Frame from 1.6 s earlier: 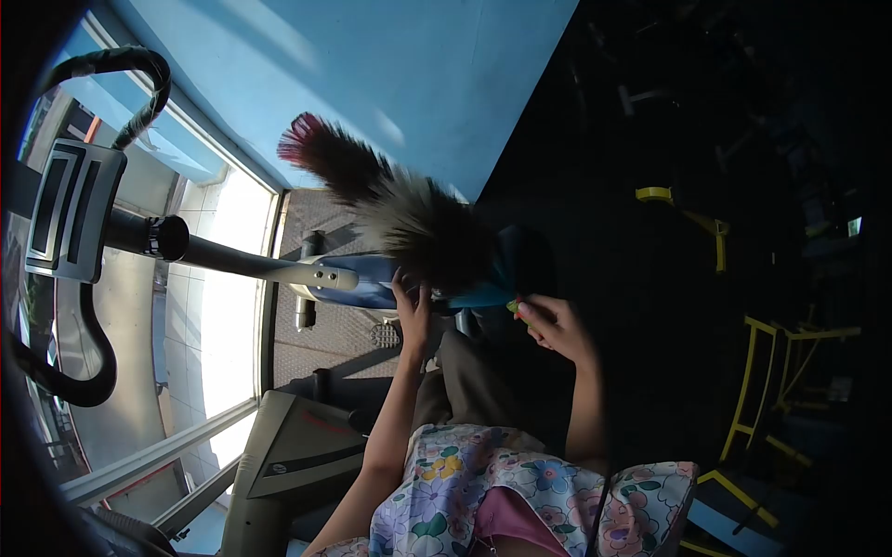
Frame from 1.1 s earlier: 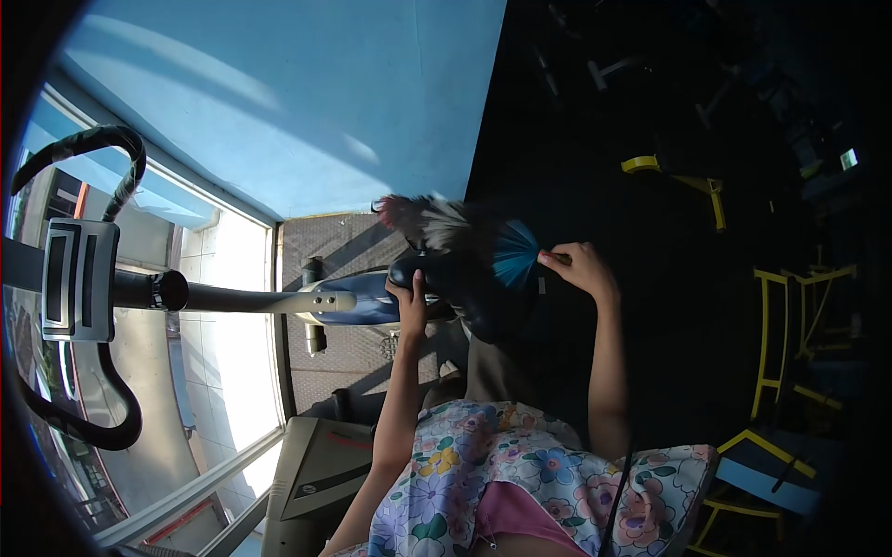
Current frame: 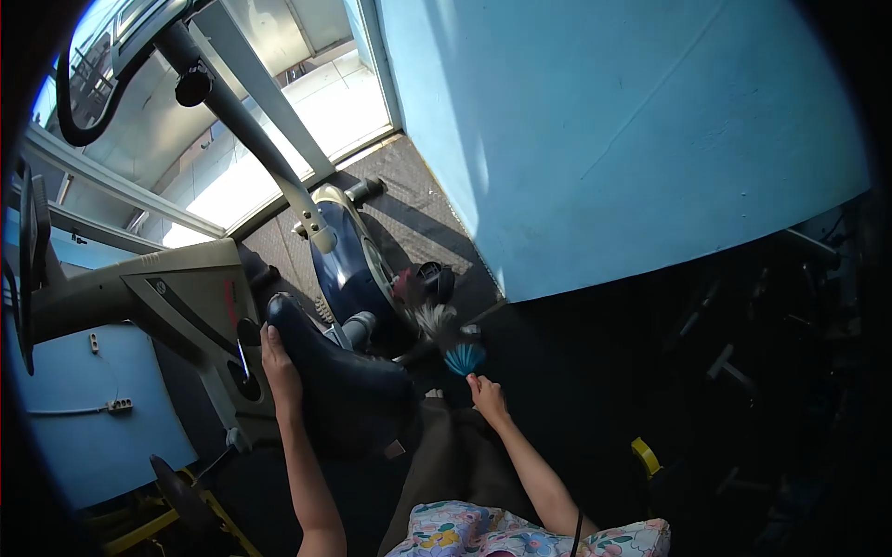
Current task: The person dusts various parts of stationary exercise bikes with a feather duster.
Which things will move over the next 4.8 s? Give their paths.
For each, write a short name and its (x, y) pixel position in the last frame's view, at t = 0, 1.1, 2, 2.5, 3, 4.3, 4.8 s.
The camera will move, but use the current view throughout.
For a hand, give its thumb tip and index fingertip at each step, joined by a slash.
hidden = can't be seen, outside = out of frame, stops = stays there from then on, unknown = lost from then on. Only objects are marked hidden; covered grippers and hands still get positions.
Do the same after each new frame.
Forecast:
feather duster: (440, 327) (442, 317) (426, 301) (426, 297) (425, 312) (476, 292) (439, 312)
left hand: (267, 328)/(270, 320) (485, 357)/(467, 351) (406, 315)/(397, 314) (406, 315)/(398, 314) (407, 315)/(397, 316) (433, 271)/(425, 271) (432, 279)/(428, 275)
right hand: (468, 377)/(476, 385) (471, 334)/(474, 337) (446, 318)/(443, 321) (449, 319)/(449, 325) (470, 341)/(469, 341) (493, 346)/(489, 350) (487, 348)/(487, 346)

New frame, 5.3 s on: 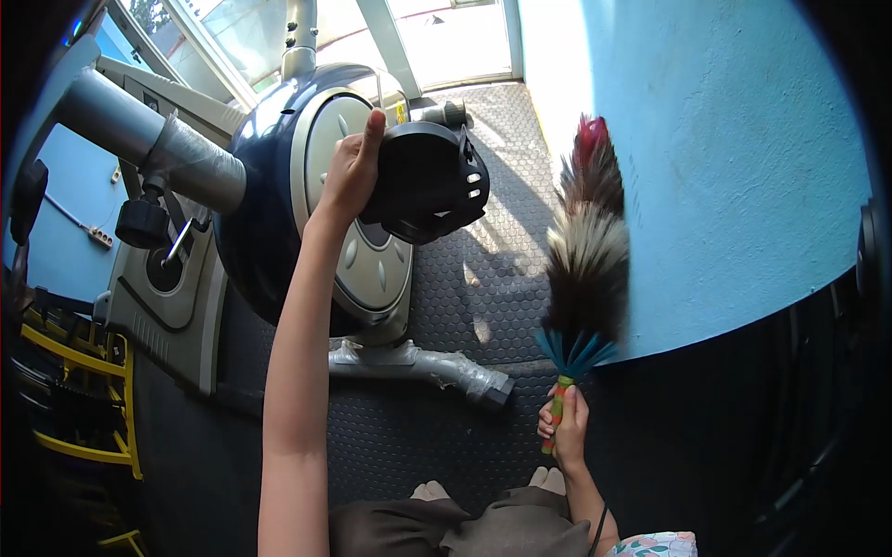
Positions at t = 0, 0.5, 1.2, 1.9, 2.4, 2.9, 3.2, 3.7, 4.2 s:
feather duster: (585, 272) (432, 294) (418, 119) (431, 284) (472, 367) (366, 362) (343, 316) (343, 304) (364, 383)
left hand: (373, 114)/(382, 164) (403, 228)/(383, 169) (307, 231)/(267, 194) (302, 230)/(265, 196) (213, 247)/(201, 255) (195, 266)/(212, 259) (171, 283)/(189, 264) (198, 289)/(222, 273) (232, 276)/(226, 269)
right hand: (566, 388)/(548, 398) (447, 375)/(436, 391) (418, 190)/(416, 198) (439, 307)/(435, 325) (554, 434)/(560, 435) (499, 404)/(506, 394) (505, 391)/(513, 383) (480, 383)/(489, 381) (436, 425)/(451, 428)

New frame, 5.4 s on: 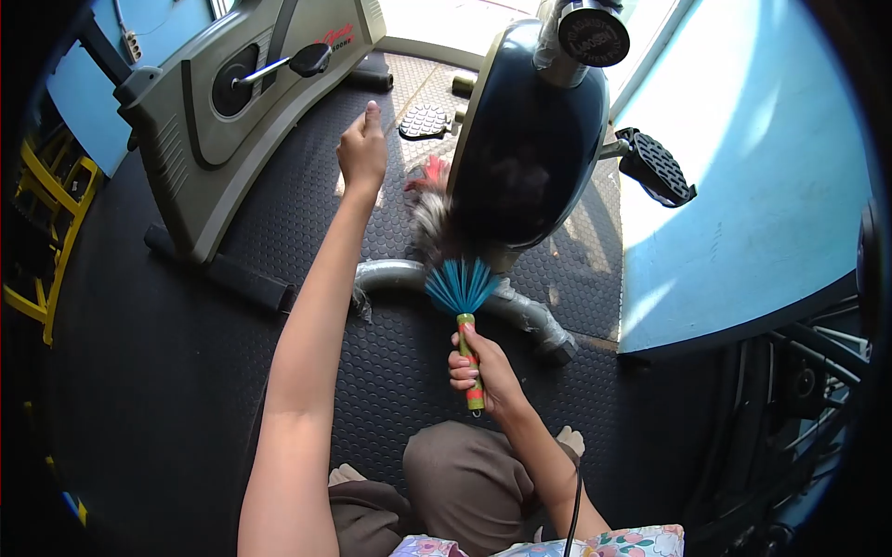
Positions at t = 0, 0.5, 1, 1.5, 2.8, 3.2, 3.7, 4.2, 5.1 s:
feather duster: (449, 258) (361, 173) (389, 110) (410, 85) (428, 154) (424, 194) (412, 161) (412, 195) (418, 148)
left hand: (375, 104)/(381, 116) (394, 225)/(402, 207) (411, 234)/(418, 233) (384, 242)/(378, 235) (393, 130)/(406, 107) (413, 118)/(414, 115) (402, 118)/(415, 129) (403, 120)/(411, 126) (404, 125)/(408, 123)
right hand: (467, 327)/(455, 344) (351, 274)/(325, 278) (350, 202)/(330, 206) (383, 152)/(363, 160) (390, 206)/(378, 220) (380, 261)/(372, 276) (362, 223)/(362, 238) (346, 260)/(339, 278) (359, 213)/(349, 229)

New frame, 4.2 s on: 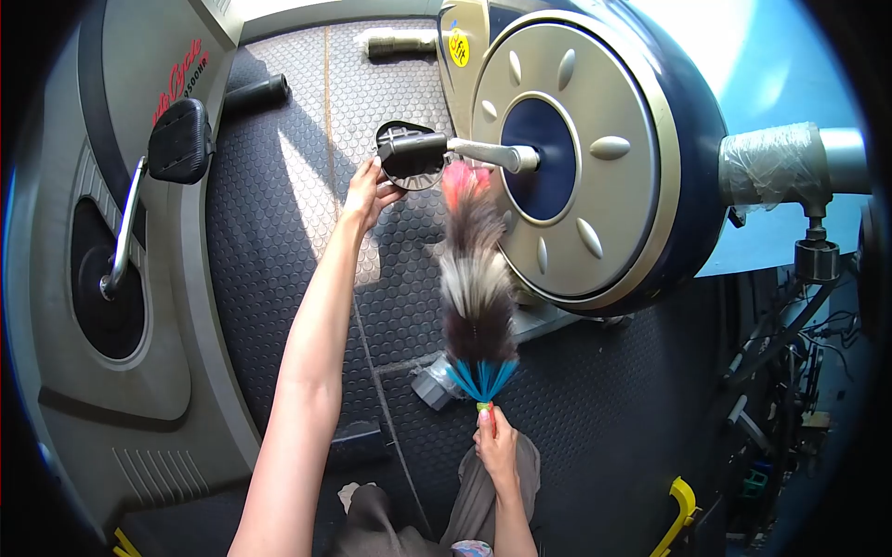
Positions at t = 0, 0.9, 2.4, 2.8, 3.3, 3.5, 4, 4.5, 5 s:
feather duster: (474, 278) (474, 231) (460, 67) (453, 76) (465, 310) (481, 310) (439, 192) (472, 316) (445, 157)
left hand: (376, 160)/(383, 156) (382, 166)/(374, 153) (405, 179)/(390, 137) (411, 179)/(393, 145) (408, 177)/(388, 143) (407, 178)/(390, 147) (406, 180)/(389, 140) (396, 213)/(368, 175) (378, 274)/(363, 223)
right hand: (481, 411)/(479, 424) (480, 374)/(472, 390) (473, 148)/(455, 177) (464, 141)/(447, 166) (486, 419)/(468, 432) (490, 398)/(472, 411) (443, 225)/(429, 243) (458, 399)/(440, 408) (431, 198)/(422, 214)

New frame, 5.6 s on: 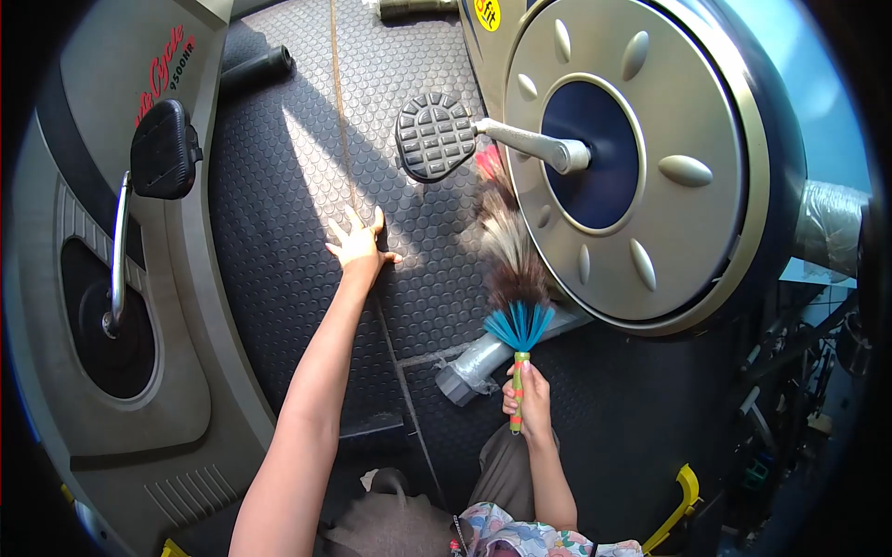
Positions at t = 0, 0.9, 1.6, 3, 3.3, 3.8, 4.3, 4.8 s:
feather duster: (513, 272) (538, 383) (405, 483) (361, 511) (353, 497) (235, 531) (243, 552) outside
left hand: (400, 266)/(381, 211) (462, 410)/(450, 385) (264, 527)/(229, 521) unknown
right hand: (528, 360)/(512, 371) (559, 466)/(559, 466) (482, 513)/(485, 505) (405, 556)/(412, 549) (381, 550)/(387, 543) outside outside outside

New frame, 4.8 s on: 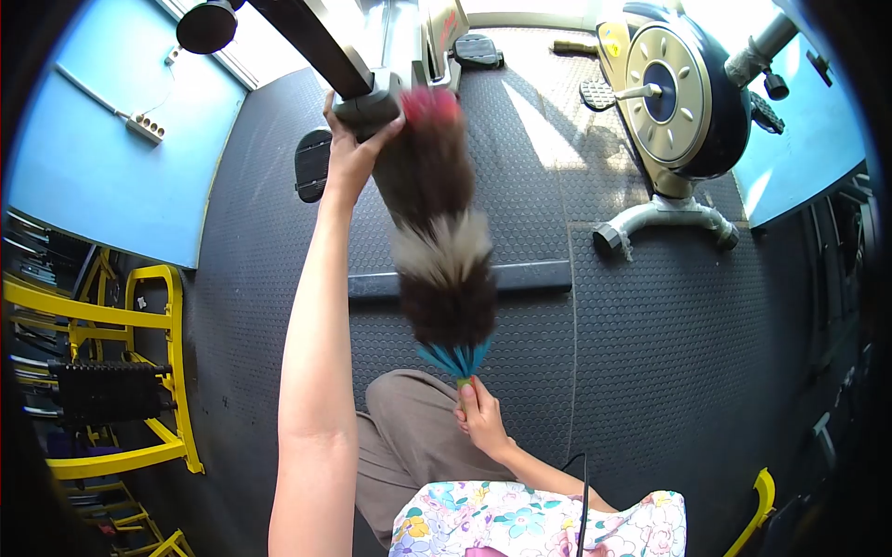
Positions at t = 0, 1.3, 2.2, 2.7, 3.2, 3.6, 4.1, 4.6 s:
feather duster: (443, 248) (470, 241) (452, 188) (365, 275) (347, 255) (315, 219) (361, 223) (427, 303)
left hand: (401, 125)/(330, 92) (399, 124)/(329, 90) (401, 126)/(323, 91) (290, 173)/(267, 164) (305, 169)/(304, 163) (287, 175)/(297, 162) (289, 180)/(301, 170) (324, 253)/(321, 242)
right hand: (468, 385)/(460, 396) (571, 269)/(585, 264) (552, 257)/(571, 259) (390, 387)/(388, 401) (332, 361)/(330, 367) (321, 336)/(329, 344) (363, 334)/(372, 340) (441, 389)/(451, 392)

